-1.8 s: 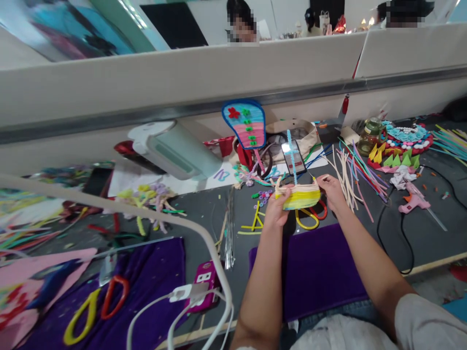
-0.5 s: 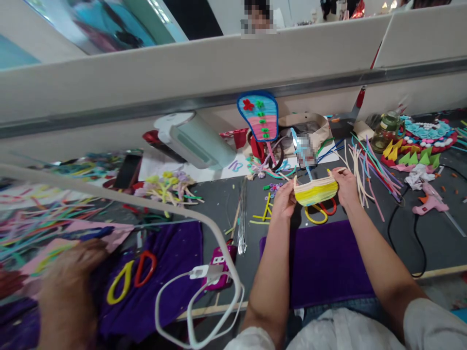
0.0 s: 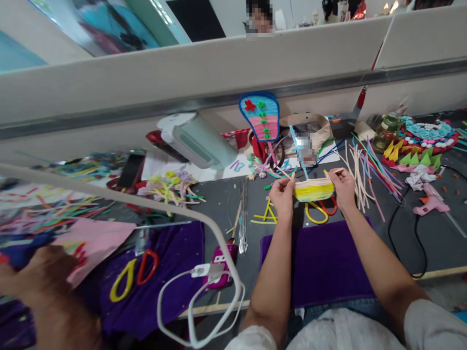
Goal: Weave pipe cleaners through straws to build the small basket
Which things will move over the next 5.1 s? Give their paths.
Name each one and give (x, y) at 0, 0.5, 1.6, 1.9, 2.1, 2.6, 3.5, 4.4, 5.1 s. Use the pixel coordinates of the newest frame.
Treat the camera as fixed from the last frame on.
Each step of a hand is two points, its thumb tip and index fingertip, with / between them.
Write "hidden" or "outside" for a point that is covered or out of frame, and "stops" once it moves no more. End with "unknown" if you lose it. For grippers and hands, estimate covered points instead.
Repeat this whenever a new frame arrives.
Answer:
left hand: (294, 179)/(290, 181) (293, 181)/(291, 180) (300, 183)/(300, 184) (302, 183)/(299, 182) (301, 183)/(300, 183) (301, 182)/(300, 184) (315, 186)/(317, 185) (296, 179)/(297, 181) (292, 178)/(293, 180)

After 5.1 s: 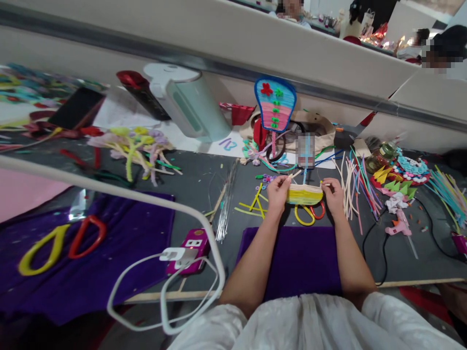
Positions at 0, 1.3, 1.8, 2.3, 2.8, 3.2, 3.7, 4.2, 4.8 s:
yellow and pink pipe-cleaner weaving with blue stem: (304, 195) (295, 194) (308, 198) (307, 198) (303, 197) (309, 198) (306, 200) (296, 201) (302, 197)
right hand: (325, 186)/(323, 185) (298, 206)/(295, 206) (327, 184)/(329, 185) (326, 185)/(327, 187) (319, 192)/(318, 192) (327, 184)/(329, 186) (322, 189)/(322, 190) (300, 209)/(294, 206) (316, 193)/(315, 193)

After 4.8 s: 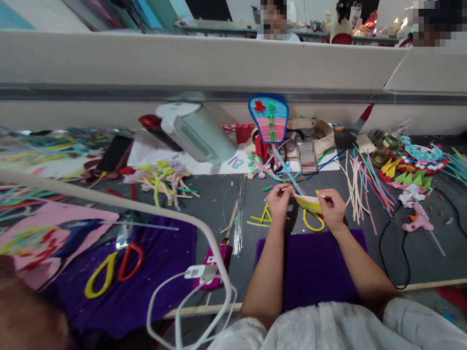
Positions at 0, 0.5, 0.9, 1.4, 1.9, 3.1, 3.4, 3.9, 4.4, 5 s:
yellow and pink pipe-cleaner weaving with blue stem: (308, 202) (314, 206) (306, 207) (310, 204) (309, 204) (306, 206) (306, 206) (316, 205) (318, 206) (314, 215)
left hand: (291, 187)/(290, 186) (295, 190)/(294, 193) (291, 186)/(286, 188) (293, 185)/(289, 185) (293, 186)/(289, 186) (289, 186)/(286, 184) (290, 185)/(288, 185) (301, 192)/(298, 192) (303, 194)/(302, 195) (312, 197)/(311, 196)
right hand: (320, 197)/(319, 197) (331, 187)/(333, 189) (319, 197)/(318, 197) (327, 189)/(329, 191) (326, 189)/(328, 191) (320, 196)/(319, 197) (320, 196)/(319, 197) (330, 186)/(333, 183) (332, 185)/(334, 184) (315, 197)/(314, 196)

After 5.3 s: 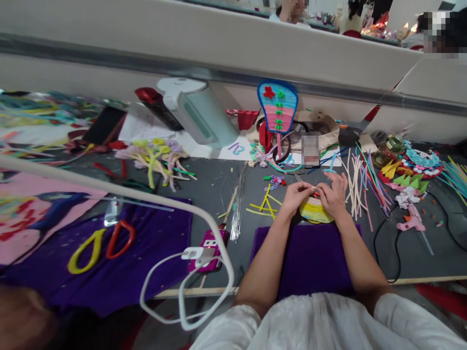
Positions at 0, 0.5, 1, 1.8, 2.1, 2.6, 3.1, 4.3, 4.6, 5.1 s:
left hand: (317, 190)/(313, 190) (317, 189)/(315, 190) (315, 188)/(313, 188) (315, 186)/(314, 185) (316, 185)/(315, 186) (315, 185)/(315, 186) (317, 188)/(320, 190) (317, 185)/(317, 185) (317, 185)/(317, 186) (313, 184)/(313, 177)
right hand: (319, 189)/(318, 188) (317, 183)/(316, 182) (319, 186)/(314, 184) (321, 185)/(319, 180) (320, 185)/(317, 179) (320, 186)/(319, 185) (321, 184)/(321, 183) (325, 183)/(323, 181) (323, 185)/(318, 181) (325, 184)/(324, 177)

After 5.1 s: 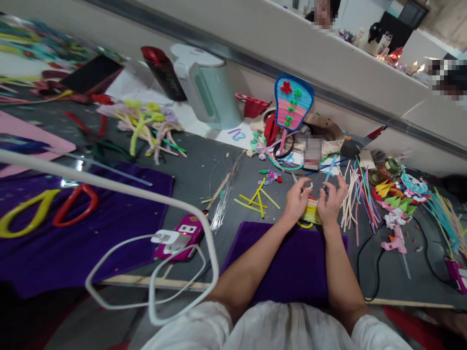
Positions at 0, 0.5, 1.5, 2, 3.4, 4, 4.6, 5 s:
yellow and pink pipe-cleaner weaving with blue stem: (311, 210) (309, 207) (309, 215) (312, 218) (314, 219) (312, 212) (305, 209) (306, 209)
left hand: (311, 189)/(311, 182) (309, 187)/(311, 187) (315, 192)/(314, 192) (313, 194)/(314, 197) (312, 197)/(312, 198) (311, 191)/(307, 187) stops
right hand: (323, 191)/(323, 185) (320, 191)/(319, 185) (317, 193)/(316, 192) (319, 194)/(316, 194) (316, 193)/(315, 192) (331, 182)/(328, 179) (314, 191)/(313, 185) (321, 191)/(320, 184)

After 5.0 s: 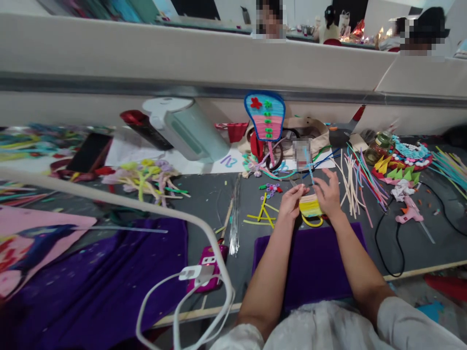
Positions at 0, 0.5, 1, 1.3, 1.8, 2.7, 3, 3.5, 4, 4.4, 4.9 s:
yellow and pink pipe-cleaner weaving with blue stem: (310, 206) (314, 202) (319, 205) (320, 205) (313, 186) (308, 187) stops
left hand: (306, 187)/(303, 187) (301, 185)/(299, 185) (301, 187)/(299, 191) (301, 187)/(300, 190) (310, 187)/(312, 182) (320, 192)/(316, 182) (319, 194)/(316, 185) (312, 191)/(311, 184) stops
right hand: (319, 185)/(316, 179) (330, 183)/(329, 185) (329, 184)/(332, 189) (330, 183)/(332, 187) (335, 180)/(335, 184) (329, 181)/(329, 182) (328, 183)/(328, 183) (327, 185)/(329, 181) (327, 185)/(324, 181) (329, 183)/(330, 182) (331, 183)/(334, 182)

